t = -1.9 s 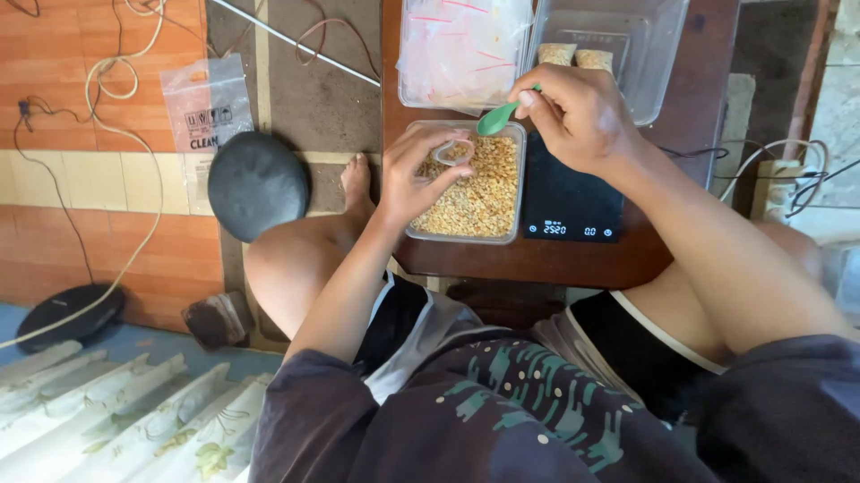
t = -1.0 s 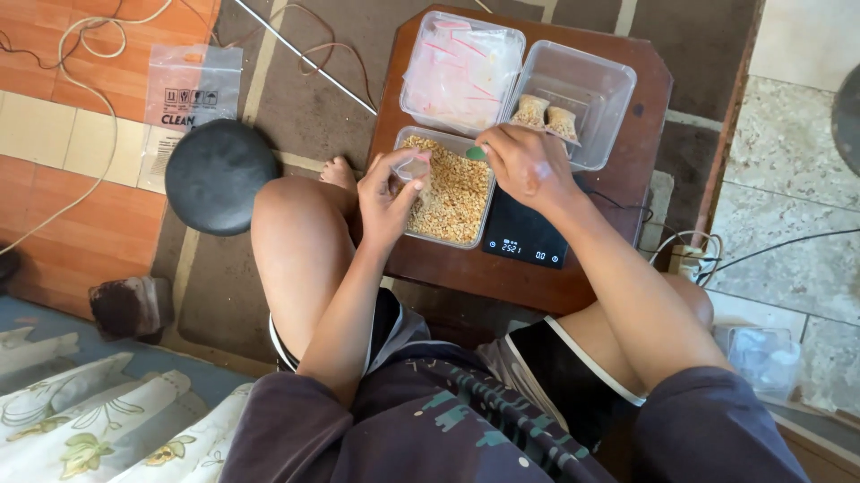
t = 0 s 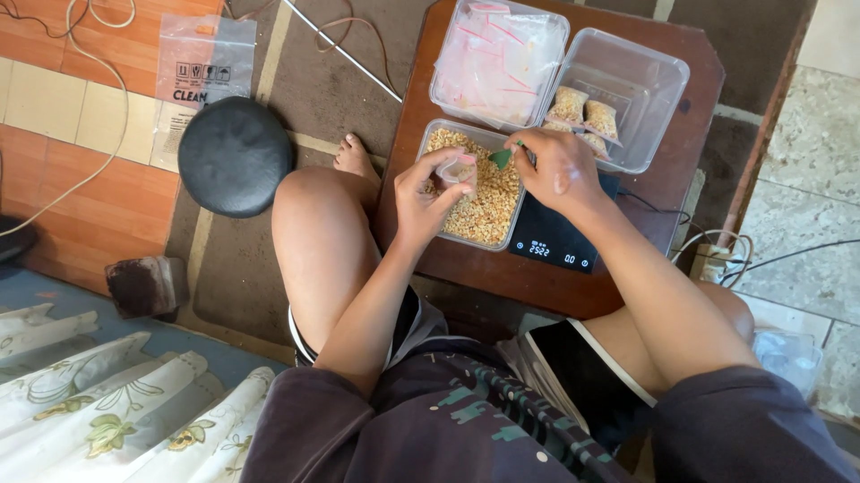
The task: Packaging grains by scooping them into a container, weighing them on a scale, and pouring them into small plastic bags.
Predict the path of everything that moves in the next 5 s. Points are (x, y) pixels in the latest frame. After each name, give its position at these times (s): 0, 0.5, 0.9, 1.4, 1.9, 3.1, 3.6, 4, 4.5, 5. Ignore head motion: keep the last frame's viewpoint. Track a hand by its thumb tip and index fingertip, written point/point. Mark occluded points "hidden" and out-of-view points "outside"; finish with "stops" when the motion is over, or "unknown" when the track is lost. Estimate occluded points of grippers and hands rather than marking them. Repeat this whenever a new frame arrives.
green plastic spoon: (505, 156) (526, 145) (526, 130) (497, 155) (517, 157) (521, 152) (536, 134) (512, 149) (543, 114) hidden
left hand: (481, 187)/(463, 151) (483, 193)/(466, 149) (486, 194)/(468, 149) (492, 193)/(475, 156) stops
right hand: (517, 151)/(512, 149) (547, 130)/(531, 133) (558, 116)/(543, 117) (527, 139)/(511, 146) (535, 144)/(527, 146) (536, 140)/(526, 141) (563, 120)/(548, 122) (538, 135)/(520, 137) (572, 104)/(553, 103) (519, 151)/(511, 153)

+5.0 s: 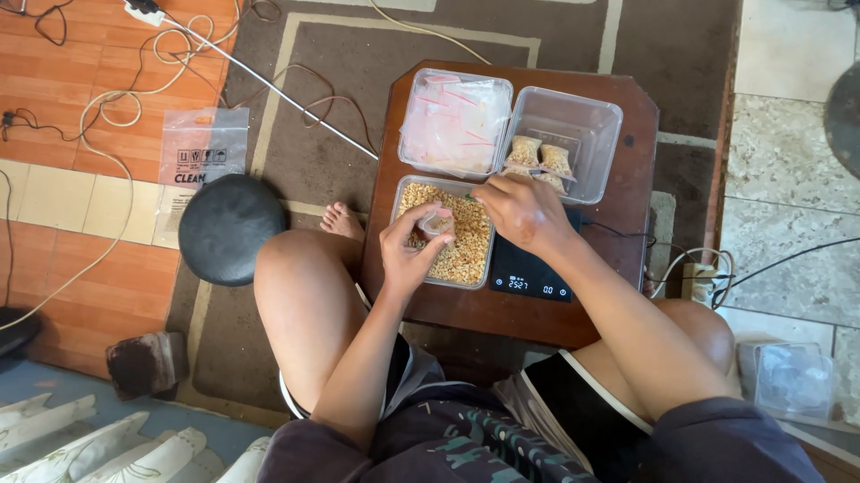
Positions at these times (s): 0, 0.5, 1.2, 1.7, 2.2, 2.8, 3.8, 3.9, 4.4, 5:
green plastic spoon: hidden hidden (494, 192) (502, 180) (471, 200) hidden (488, 201) (491, 198) (495, 178) (498, 179)
right hand: (485, 195)/(479, 197) (480, 200)/(486, 207) (506, 179)/(498, 184) (524, 161)/(513, 166) (496, 179)/(480, 190) (480, 198)/(485, 208) (501, 188)/(493, 189) (504, 185)/(498, 190) (521, 165)/(509, 166) (521, 162)/(507, 167)

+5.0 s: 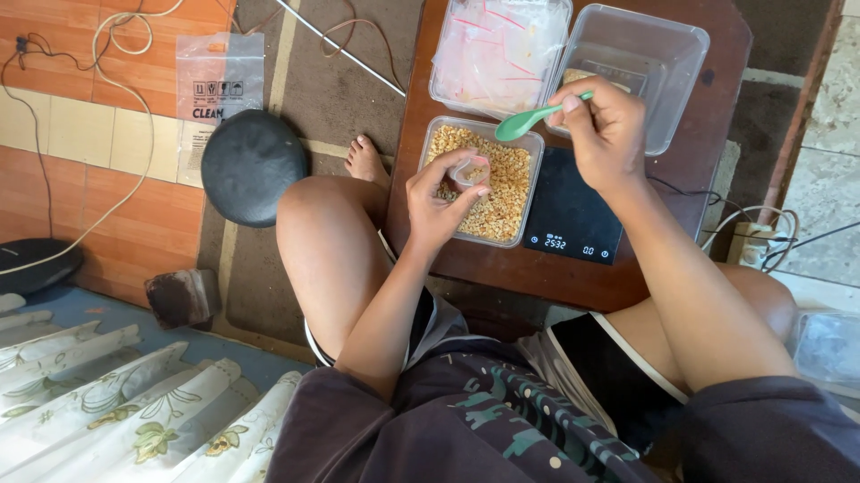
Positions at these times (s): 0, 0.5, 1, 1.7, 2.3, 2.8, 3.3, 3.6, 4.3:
green plastic spoon: (535, 117) (523, 134) (514, 146) (522, 143) (530, 116) (504, 139) (506, 142) (510, 143) (519, 146)
right hand: (565, 95)/(547, 102) (519, 142)/(519, 151) (529, 134)/(521, 138) (536, 128)/(530, 131) (561, 98)/(545, 99) (537, 124)/(518, 128) (526, 139)/(522, 145) (514, 146)/(525, 157) (534, 137)/(526, 140)

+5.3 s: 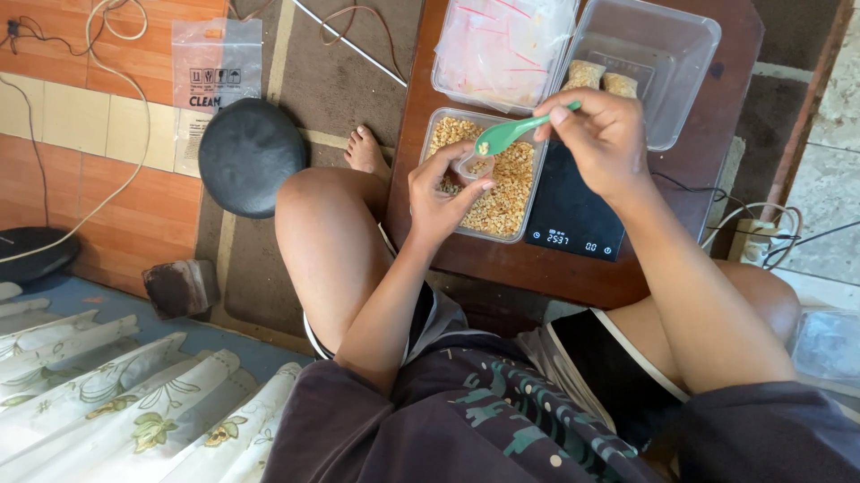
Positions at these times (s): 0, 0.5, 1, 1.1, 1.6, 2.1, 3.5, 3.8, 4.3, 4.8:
green plastic spoon: (521, 127) (541, 110) (516, 141) (512, 141) (516, 143) (520, 142) (531, 126) (598, 88) (640, 239) (663, 303)
right hand: (554, 116)/(539, 114) (565, 97)/(547, 101) (533, 136)/(524, 137) (531, 137)/(520, 138) (531, 137)/(520, 136) (537, 127)/(526, 133) (570, 109)/(549, 118) (640, 93)/(626, 83) (672, 251)/(663, 239) (697, 322)/(689, 310)

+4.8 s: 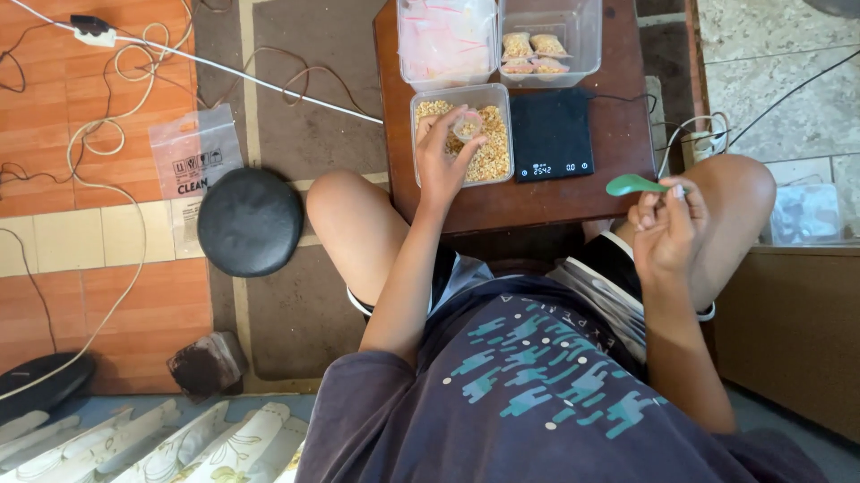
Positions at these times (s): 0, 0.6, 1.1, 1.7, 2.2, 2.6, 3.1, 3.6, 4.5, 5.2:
green plastic spoon: (646, 185) (601, 126) (498, 103) (492, 103) (487, 102) (495, 105) (496, 105) (503, 105) (524, 100) (491, 103)
small clear zip bag with red strip: (466, 127) (457, 121) (449, 134) (448, 124) (454, 124) (453, 127) (443, 125) (456, 134) (460, 131) (473, 138)
left hand: (489, 137)/(465, 103) (473, 130)/(462, 106) (463, 143)/(450, 120) (456, 131)/(444, 109) (465, 133)/(450, 107) (455, 131)/(451, 104) (438, 138)/(439, 107) (459, 138)/(464, 116) (478, 134)/(465, 111) (497, 142)/(475, 115)
right hand: (677, 187)/(667, 182) (638, 116)/(626, 117) (511, 94)/(503, 91) (490, 98)/(488, 100) (498, 105)/(493, 103) (507, 102)/(501, 100) (507, 99)/(500, 99) (520, 98)/(510, 99) (541, 87)/(532, 87) (505, 88)/(490, 100)

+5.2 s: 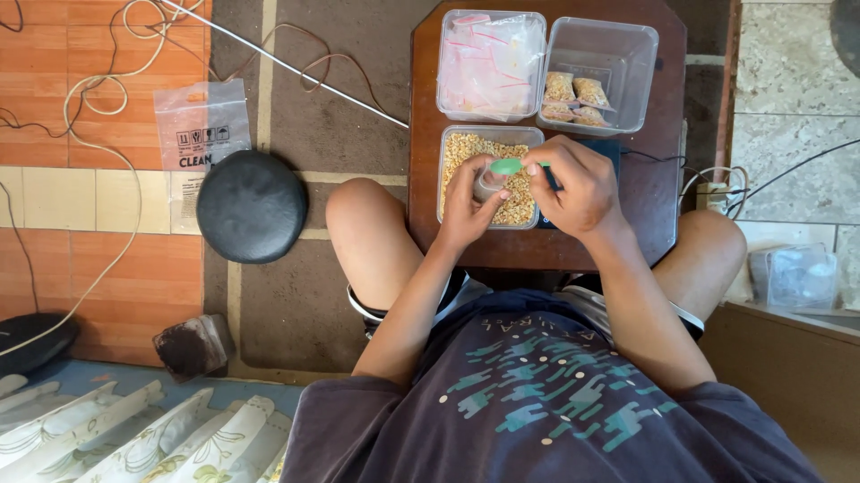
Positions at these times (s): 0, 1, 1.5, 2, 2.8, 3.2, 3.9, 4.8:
green plastic spoon: (517, 165) (517, 146) (519, 148) (530, 151) (534, 153) (530, 160) (533, 144) (511, 151)
left hand: (513, 191)/(495, 160) (497, 182)/(484, 154) (500, 183)/(486, 157) (502, 185)/(488, 158) (505, 190)/(492, 163) (505, 190)/(493, 163) (502, 190)/(490, 162) (495, 187)/(487, 160)
right hand: (535, 153)/(517, 163) (530, 147)/(519, 144) (535, 143)/(522, 141) (553, 146)/(538, 144) (559, 144)/(543, 145) (552, 150)/(536, 157) (556, 142)/(541, 143) (528, 155)/(512, 157)

